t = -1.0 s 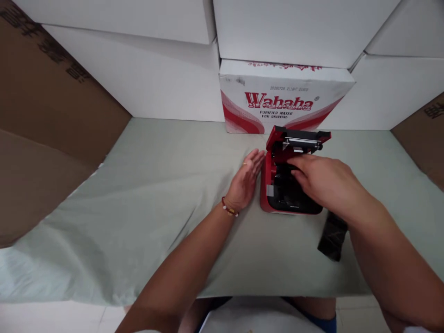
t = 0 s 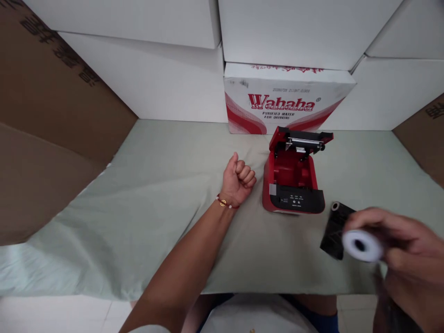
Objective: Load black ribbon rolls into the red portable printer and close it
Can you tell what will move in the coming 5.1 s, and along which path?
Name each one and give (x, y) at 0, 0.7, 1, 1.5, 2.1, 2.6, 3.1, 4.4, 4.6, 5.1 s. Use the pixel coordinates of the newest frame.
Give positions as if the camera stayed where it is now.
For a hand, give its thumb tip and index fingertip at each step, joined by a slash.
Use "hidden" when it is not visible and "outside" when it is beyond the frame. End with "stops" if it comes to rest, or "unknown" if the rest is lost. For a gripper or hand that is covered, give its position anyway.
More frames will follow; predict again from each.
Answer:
black ribbon roll with white core: (375, 252) (296, 242) stops
black ribbon roll with white core: (338, 222) (342, 218) (343, 226) (306, 182) (288, 167) (288, 172) (292, 182) stops
left hand: (236, 147)/(235, 174) (244, 157)/(248, 156) (254, 169)/(242, 172) (268, 184)/(270, 179) (296, 214)/(308, 204) (300, 215)/(306, 203) (299, 212)/(306, 207) (278, 187)/(266, 145) (275, 188)/(266, 144) (277, 190)/(268, 146)
right hand: (374, 238)/(340, 221) (342, 213)/(337, 200) (353, 227)/(349, 215) (312, 181)/(303, 172) (297, 169)/(292, 162) (301, 167)/(296, 166) (338, 158)/(315, 150) (325, 208)/(303, 199) (320, 209)/(303, 202) (308, 212)/(301, 203)

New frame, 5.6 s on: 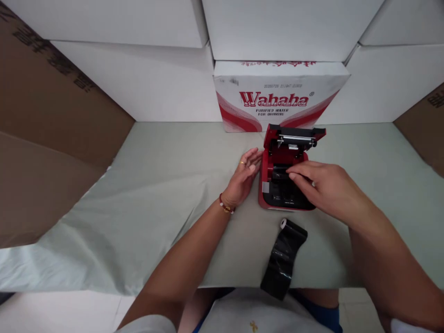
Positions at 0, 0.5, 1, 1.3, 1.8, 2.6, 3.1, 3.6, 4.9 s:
black ribbon roll with white core: (291, 238) (291, 238) (291, 238) (291, 238) (300, 243) (284, 163) (281, 172) stops
black ribbon roll with white core: (282, 172) (280, 167) (363, 201) (339, 218) (322, 229) stops
left hand: (257, 167)/(258, 152) (251, 175)/(255, 177) (250, 166)/(248, 164) (255, 170)/(242, 177) (256, 168)/(244, 176) (293, 220)/(290, 205) (291, 211)/(301, 205) (293, 216)/(304, 215) (266, 184)/(255, 140)
right hand: (291, 174)/(283, 177) (286, 172)/(284, 166) (366, 198)/(360, 194) (336, 211)/(332, 203) (302, 247)/(289, 235) (285, 164)/(279, 159) (284, 170)/(273, 165) (333, 139)/(311, 130) (309, 213)/(291, 201)

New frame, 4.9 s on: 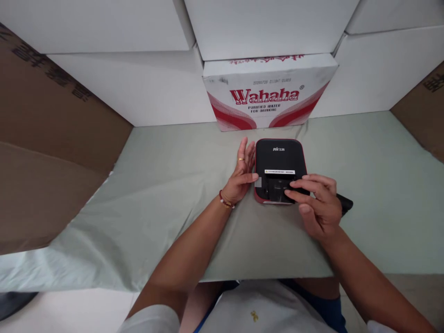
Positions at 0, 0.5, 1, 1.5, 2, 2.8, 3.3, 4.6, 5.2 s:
black ribbon roll with white core: (277, 167) (277, 167) (277, 167) (274, 164) (334, 175) (310, 228) stops
black ribbon roll with white core: (345, 203) (345, 203) (345, 203) (345, 203) (345, 203) (335, 206) (310, 186) (276, 166) hidden
left hand: (260, 179)/(248, 137) (262, 186)/(253, 138) (251, 164)/(245, 144) (242, 157)/(243, 162) (211, 243)/(220, 248) (211, 261)/(221, 270) (218, 266)/(234, 269) (292, 216)/(298, 195) (284, 204)/(283, 179)
right hand: (302, 204)/(285, 194) (301, 202)/(285, 196) (306, 170)/(294, 179) (283, 160)/(278, 163) (330, 173)/(317, 166) (339, 204)/(332, 194) (319, 190)/(306, 178) (317, 130)/(308, 117) (309, 181)/(293, 173)

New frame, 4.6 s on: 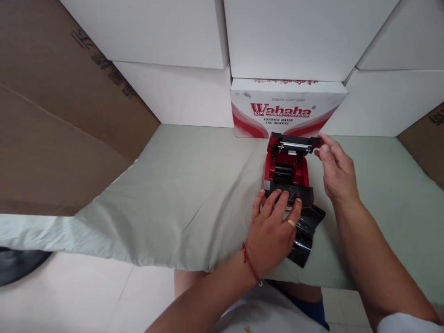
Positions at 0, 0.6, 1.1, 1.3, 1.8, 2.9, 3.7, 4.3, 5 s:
black ribbon roll with white core: (309, 222) (309, 222) (309, 222) (309, 222) (309, 222) (309, 222) (309, 222) (341, 196) (283, 167)
black ribbon roll with white core: (283, 173) hidden hidden hidden hidden (281, 174) (342, 229) (325, 251) (325, 251)
left hand: (293, 220)/(301, 202) (288, 206)/(289, 184) (267, 186)/(271, 168) (266, 186)/(256, 156) (265, 182)/(252, 155) (267, 184)/(262, 159) (264, 176)/(263, 162) (259, 171)/(258, 167) (286, 213)/(299, 200)
right hand: (323, 145)/(317, 134) (312, 189)/(298, 181) (310, 191)/(299, 178) (305, 206)/(297, 184) (301, 208)/(292, 201) (290, 176)/(283, 171) (337, 211)/(333, 203) (338, 197)/(328, 180) (287, 168)/(282, 161)

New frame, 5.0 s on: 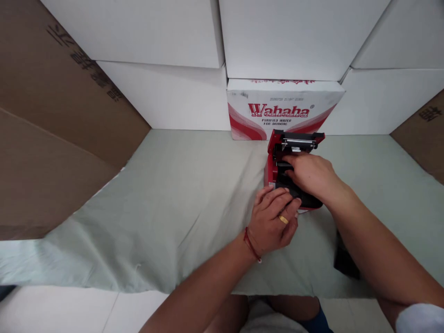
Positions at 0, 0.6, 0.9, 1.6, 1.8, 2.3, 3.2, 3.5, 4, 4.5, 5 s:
left hand: (294, 216)/(307, 201) (292, 216)/(306, 202) (291, 215)/(305, 202) (295, 215)/(308, 201) (300, 220)/(315, 205) (305, 227)/(317, 208) (270, 186)/(261, 157) (273, 186)/(257, 153) (272, 184)/(263, 158) (272, 183)/(264, 160) (271, 183)/(266, 163)
right hand: (289, 169)/(283, 162) (291, 167)/(284, 160) (289, 166)/(284, 162) (327, 140)/(323, 128) (327, 152)/(318, 139) (321, 188)/(308, 175) (314, 209)/(301, 196) (314, 214)/(299, 203) (300, 170)/(291, 177) (288, 173)/(285, 170) (291, 175)/(287, 170)

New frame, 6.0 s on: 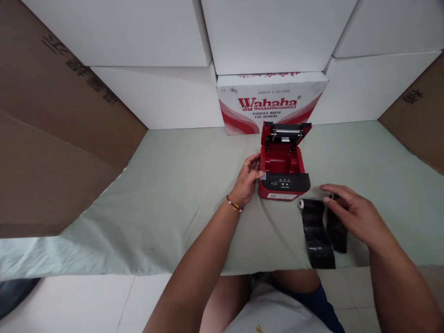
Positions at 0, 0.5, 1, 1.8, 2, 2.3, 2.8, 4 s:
black ribbon roll with white core: (337, 211) (355, 206) (333, 181) (280, 166) (277, 164) (277, 164) hidden hidden
left hand: (263, 172)/(260, 156) (264, 172)/(261, 155) (264, 172)/(261, 155) (286, 200)/(296, 186) (287, 199)/(297, 187) (287, 198)/(299, 187) (288, 198)/(301, 185) (264, 174)/(249, 146)
right hand: (324, 198)/(319, 190) (354, 204)/(352, 195) (312, 177)/(303, 167) (281, 155)/(277, 152) (320, 121)/(316, 111) (312, 143)/(304, 134) (309, 173)/(295, 170) (299, 193)/(287, 191)

